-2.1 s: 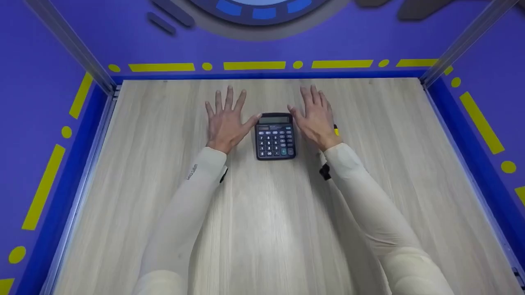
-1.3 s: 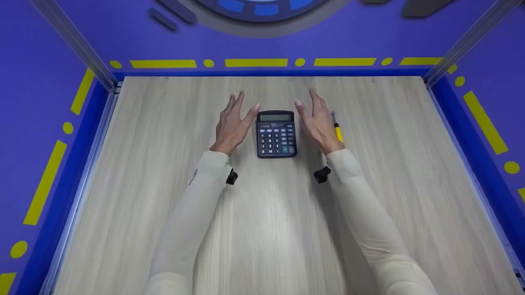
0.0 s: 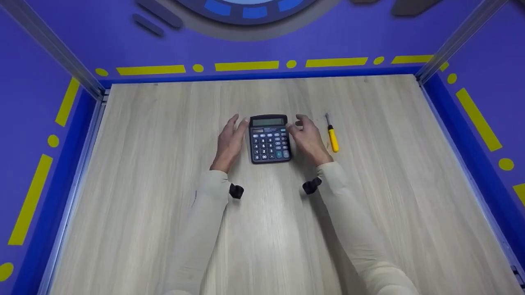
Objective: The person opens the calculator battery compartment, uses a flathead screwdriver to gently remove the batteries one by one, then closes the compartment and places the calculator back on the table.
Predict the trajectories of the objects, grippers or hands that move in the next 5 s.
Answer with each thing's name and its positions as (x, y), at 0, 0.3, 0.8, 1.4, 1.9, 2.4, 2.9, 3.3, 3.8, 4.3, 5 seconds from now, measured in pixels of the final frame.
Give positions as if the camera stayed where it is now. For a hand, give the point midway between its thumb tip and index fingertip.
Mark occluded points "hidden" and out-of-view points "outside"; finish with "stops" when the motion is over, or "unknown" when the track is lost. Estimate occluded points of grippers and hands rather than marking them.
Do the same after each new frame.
left hand: (244, 120) (245, 122) (249, 126) (253, 126) (250, 127) stops

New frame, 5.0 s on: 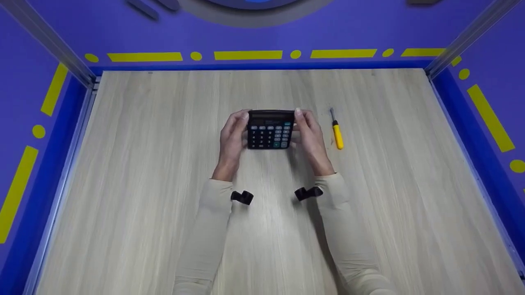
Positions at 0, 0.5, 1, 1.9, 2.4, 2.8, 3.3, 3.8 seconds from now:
left hand: (251, 117) (252, 120) (252, 120) (252, 128) (255, 127) (258, 128) stops
right hand: (298, 115) (296, 117) (295, 117) (293, 122) (294, 123) stops

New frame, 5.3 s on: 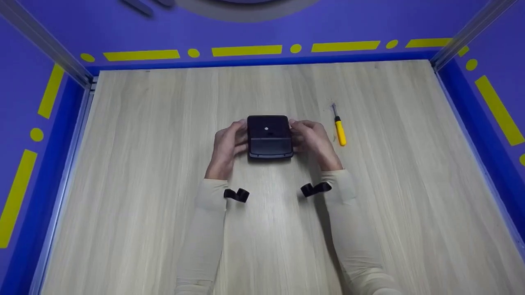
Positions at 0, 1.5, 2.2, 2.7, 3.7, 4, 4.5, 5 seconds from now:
left hand: (249, 126) (256, 135) (256, 136) (257, 136) (259, 135) (263, 139) (264, 142) (263, 143)
right hand: (293, 128) (291, 132) (291, 136) (291, 136) (291, 133) (293, 131) (291, 130) (280, 137)

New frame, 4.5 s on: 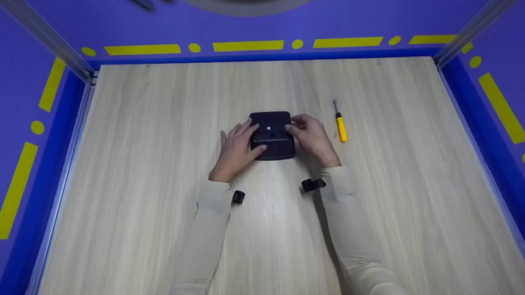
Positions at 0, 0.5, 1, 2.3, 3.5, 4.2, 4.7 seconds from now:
right hand: (292, 126) (281, 133) (275, 142) (276, 142) (276, 140) (276, 140) (279, 137)

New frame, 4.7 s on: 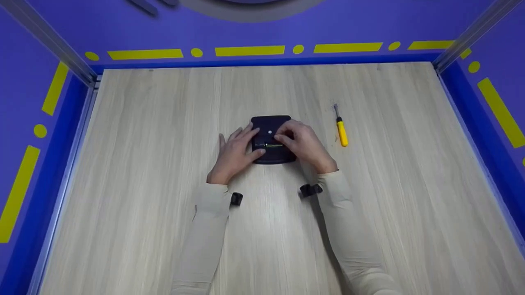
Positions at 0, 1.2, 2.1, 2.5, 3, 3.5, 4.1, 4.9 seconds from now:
small black battery cover: (275, 140) (296, 136) (307, 138) stops
right hand: (280, 140) (301, 132) (310, 135) (310, 137) (310, 138) (310, 137) (310, 138) (310, 132)

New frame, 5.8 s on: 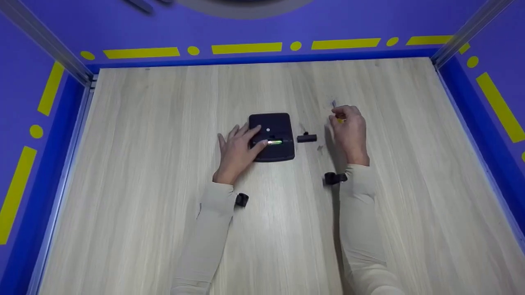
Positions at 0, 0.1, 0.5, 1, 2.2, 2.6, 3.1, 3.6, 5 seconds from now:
yellow-handled screwdriver: (340, 120) (340, 120) (339, 122) (339, 123) (345, 114) (349, 111) (349, 110) (346, 110) (327, 110)
right hand: (335, 117) (336, 117) (342, 124) (343, 133) (354, 121) (360, 110) (359, 104) (353, 102) (333, 102)

